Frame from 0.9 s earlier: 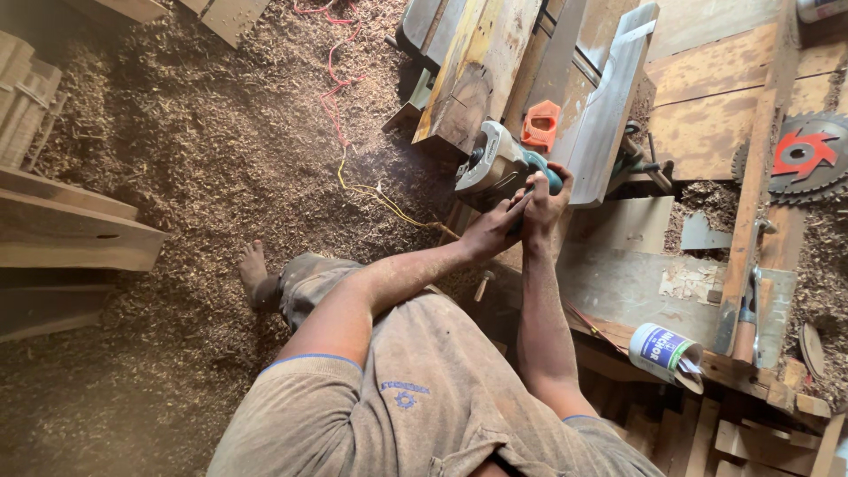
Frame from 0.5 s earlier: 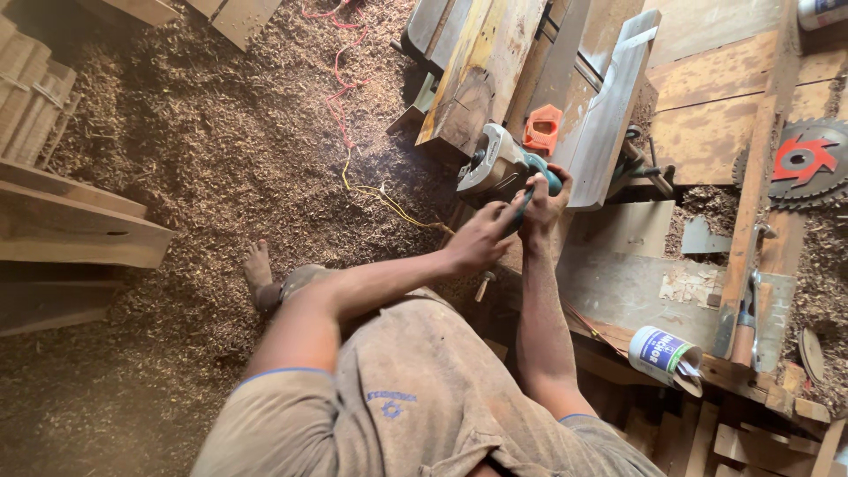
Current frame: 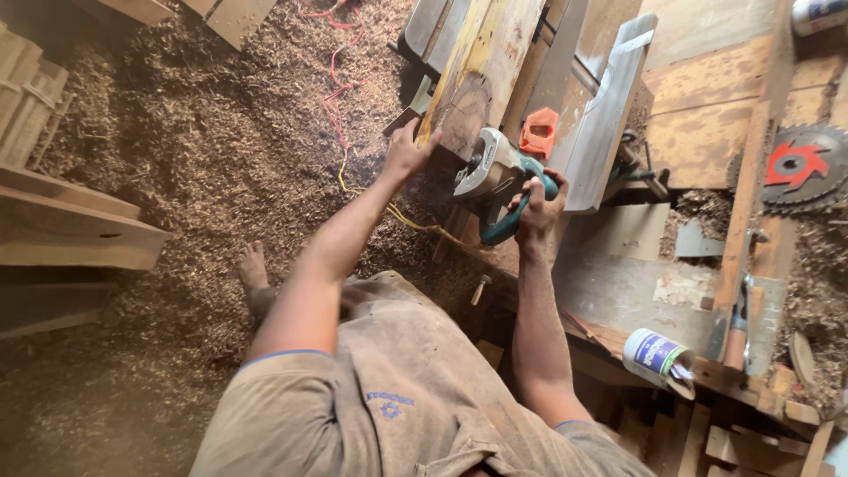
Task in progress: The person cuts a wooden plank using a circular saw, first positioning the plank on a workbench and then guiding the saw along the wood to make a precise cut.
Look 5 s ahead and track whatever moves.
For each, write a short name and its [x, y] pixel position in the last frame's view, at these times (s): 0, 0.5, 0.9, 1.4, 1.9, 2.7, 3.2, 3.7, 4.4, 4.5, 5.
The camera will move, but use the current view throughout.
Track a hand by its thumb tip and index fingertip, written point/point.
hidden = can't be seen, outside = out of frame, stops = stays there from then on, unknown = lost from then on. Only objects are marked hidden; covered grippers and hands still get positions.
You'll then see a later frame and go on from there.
teal and silver circular saw: [502, 179] [502, 174] [503, 171] [505, 168] [507, 167] [527, 151] [518, 159] [502, 159] [491, 176] [489, 178] [484, 183]
left hand: [437, 133]/[414, 120] [446, 129]/[430, 120] [447, 130]/[430, 121] [446, 131]/[431, 123] [445, 131]/[428, 123] [443, 128]/[427, 122] [425, 129]/[410, 124] [444, 138]/[433, 126] stops
right hand: [536, 179]/[546, 169] [535, 174]/[546, 166] [537, 171]/[547, 162] [540, 167]/[549, 158] [541, 163]/[551, 156] [573, 125]/[580, 114] [568, 129]/[574, 119] [551, 128]/[558, 119] [535, 158]/[546, 145] [530, 163]/[542, 151] [521, 177]/[533, 166]

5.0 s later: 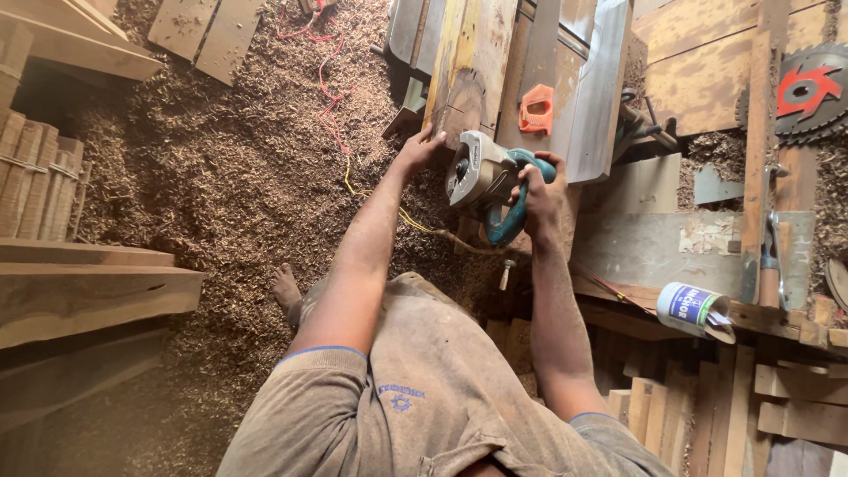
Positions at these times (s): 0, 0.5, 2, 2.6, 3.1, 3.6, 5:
teal and silver circular saw: [493, 179] [486, 183] [485, 169] [487, 163] [488, 155] [490, 148] [535, 128]
left hand: [446, 134]/[431, 125] [445, 135]/[432, 124] [448, 134]/[435, 123] [447, 134]/[433, 126] [447, 135]/[433, 124] [448, 136]/[433, 125] [180, 381]/[182, 396]
right hand: [527, 167]/[538, 153] [520, 175]/[530, 166] [519, 166]/[531, 154] [522, 157]/[532, 146] [524, 150]/[534, 138] [526, 143]/[536, 130] [576, 84]/[566, 90]

